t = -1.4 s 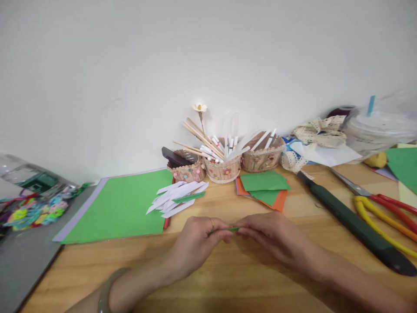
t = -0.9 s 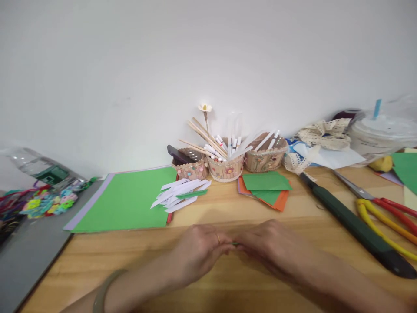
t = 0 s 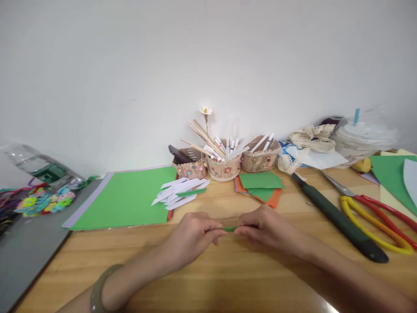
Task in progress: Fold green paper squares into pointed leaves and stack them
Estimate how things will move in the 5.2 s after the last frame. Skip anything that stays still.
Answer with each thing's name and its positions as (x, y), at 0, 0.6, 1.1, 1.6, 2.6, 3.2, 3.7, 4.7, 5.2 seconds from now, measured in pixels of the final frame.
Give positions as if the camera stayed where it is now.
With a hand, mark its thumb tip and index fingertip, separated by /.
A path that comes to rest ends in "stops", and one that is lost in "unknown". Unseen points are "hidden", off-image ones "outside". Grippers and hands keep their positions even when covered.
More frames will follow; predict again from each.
narrow folded green paper leaf: (229, 230) (224, 221) (190, 195) stops
small green paper sheet: (261, 180) (261, 180) (261, 180) (255, 185) (226, 220) (224, 219) (223, 217) (224, 221) (228, 216)
left hand: (225, 229)/(221, 243) (203, 223)/(208, 234) (168, 184)/(173, 172) (210, 201)/(222, 198) (212, 226)/(216, 233) (209, 231)/(208, 231) (207, 227)/(209, 231) (206, 229)/(215, 227) (214, 238)/(233, 232)
right hand: (234, 228)/(247, 244) (239, 218)/(248, 228) (261, 190)/(256, 177) (262, 186)/(257, 185) (241, 218)/(243, 221) (241, 215)/(246, 216) (238, 210)/(245, 216) (240, 216)/(246, 219) (248, 213)/(241, 214)

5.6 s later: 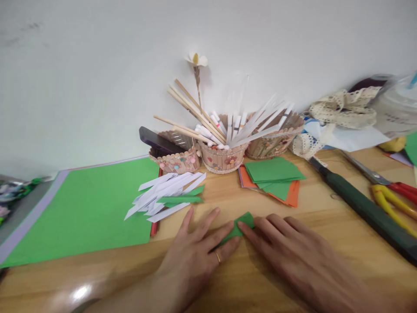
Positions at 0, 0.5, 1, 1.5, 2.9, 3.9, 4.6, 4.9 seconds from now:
left hand: (215, 247)/(239, 239) (219, 259)/(226, 242) (217, 264)/(221, 246) (214, 255)/(227, 238) (211, 277)/(219, 256) (225, 243)/(230, 219) (228, 232)/(236, 222) (224, 236)/(236, 222)
right hand: (275, 244)/(244, 228) (273, 229)/(247, 212) (277, 228)/(248, 215) (275, 231)/(249, 214) (272, 227)/(249, 213) (249, 228)/(242, 217) (262, 245)/(252, 246) (251, 266)/(241, 263)

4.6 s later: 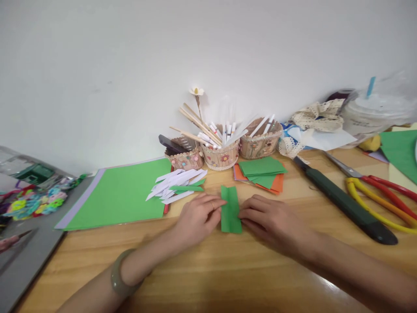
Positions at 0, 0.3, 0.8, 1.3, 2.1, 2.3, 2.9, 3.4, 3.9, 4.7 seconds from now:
small green paper sheet: (231, 210) (228, 213) (227, 210) (225, 207) (224, 205) (223, 205) (225, 205) (224, 205) (231, 228) (242, 238)
left hand: (220, 208)/(228, 203) (219, 215)/(229, 205) (219, 220)/(229, 197) (216, 222)/(231, 198) (214, 231)/(221, 231) (214, 231)/(222, 227) (217, 232)/(224, 229) (217, 234)/(223, 231) (216, 224)/(219, 222) (224, 222)/(226, 218)
right hand: (245, 218)/(239, 221) (235, 230)/(230, 232) (232, 228)/(230, 233) (230, 223)/(230, 227) (230, 218)/(233, 225) (229, 217)/(232, 225) (231, 219)/(234, 226) (236, 218)/(227, 225) (227, 249)/(220, 234) (235, 210)/(233, 211)

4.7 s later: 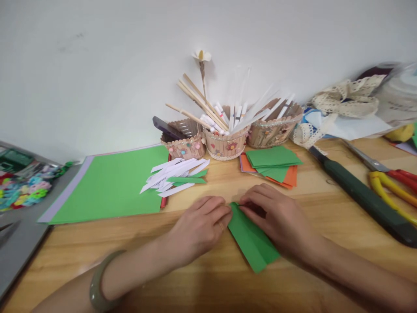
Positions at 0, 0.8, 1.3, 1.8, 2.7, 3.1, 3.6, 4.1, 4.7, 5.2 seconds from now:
small green paper sheet: (251, 237) (249, 241) (248, 241) (247, 241) (248, 241) (248, 239) (241, 203) stops
left hand: (231, 220)/(232, 214) (228, 223)/(233, 217) (225, 224)/(233, 216) (231, 221)/(228, 215) (227, 220)/(232, 217) (228, 220)/(233, 216) (226, 222)/(230, 219) (228, 225)/(227, 227) stops
right hand: (243, 206)/(241, 207) (244, 220)/(239, 217) (245, 219)/(239, 218) (249, 222)/(232, 213) (251, 215)/(229, 207) (276, 218)/(266, 226) (251, 219)/(245, 223) (245, 214)/(245, 220) (245, 212)/(247, 218) (251, 224)/(238, 222)

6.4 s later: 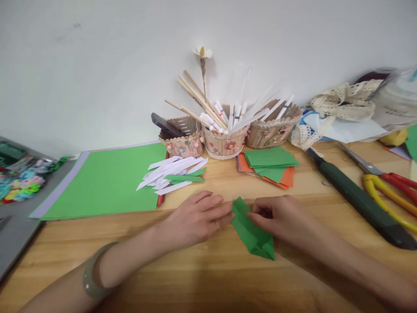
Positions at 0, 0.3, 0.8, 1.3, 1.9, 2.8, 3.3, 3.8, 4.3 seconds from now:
small green paper sheet: (252, 230) (252, 228) (252, 232) (251, 233) (252, 233) (254, 228) (240, 209) (239, 204) (237, 204)
left hand: (226, 221)/(233, 218) (223, 222)/(234, 219) (226, 221)/(233, 217) (222, 223)/(234, 216) (223, 222)/(236, 214) (217, 218)/(236, 214) (223, 216)/(225, 215) (223, 211)/(223, 214) (227, 213)/(224, 215)
right hand: (250, 213)/(258, 226) (245, 204)/(244, 206) (248, 209)/(241, 209) (251, 217)/(243, 216) (246, 215)/(241, 214) (271, 207)/(268, 217) (266, 213)/(262, 214) (261, 212)/(247, 205) (257, 211)/(257, 217)

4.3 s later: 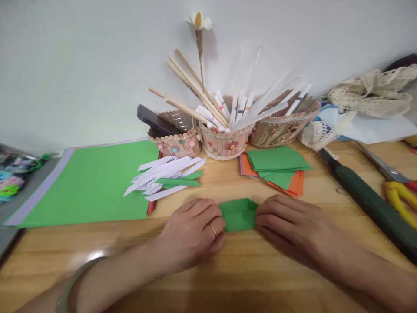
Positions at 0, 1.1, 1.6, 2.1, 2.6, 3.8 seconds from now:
left hand: (226, 225)/(222, 227) (219, 214)/(219, 225) (220, 216)/(219, 224) (220, 216)/(219, 224) (216, 216)/(217, 220) (209, 232)/(220, 225)
right hand: (261, 225)/(260, 231) (255, 212)/(259, 221) (256, 210)/(259, 219) (256, 209)/(259, 218) (255, 210)/(261, 218) (254, 238)/(237, 226)

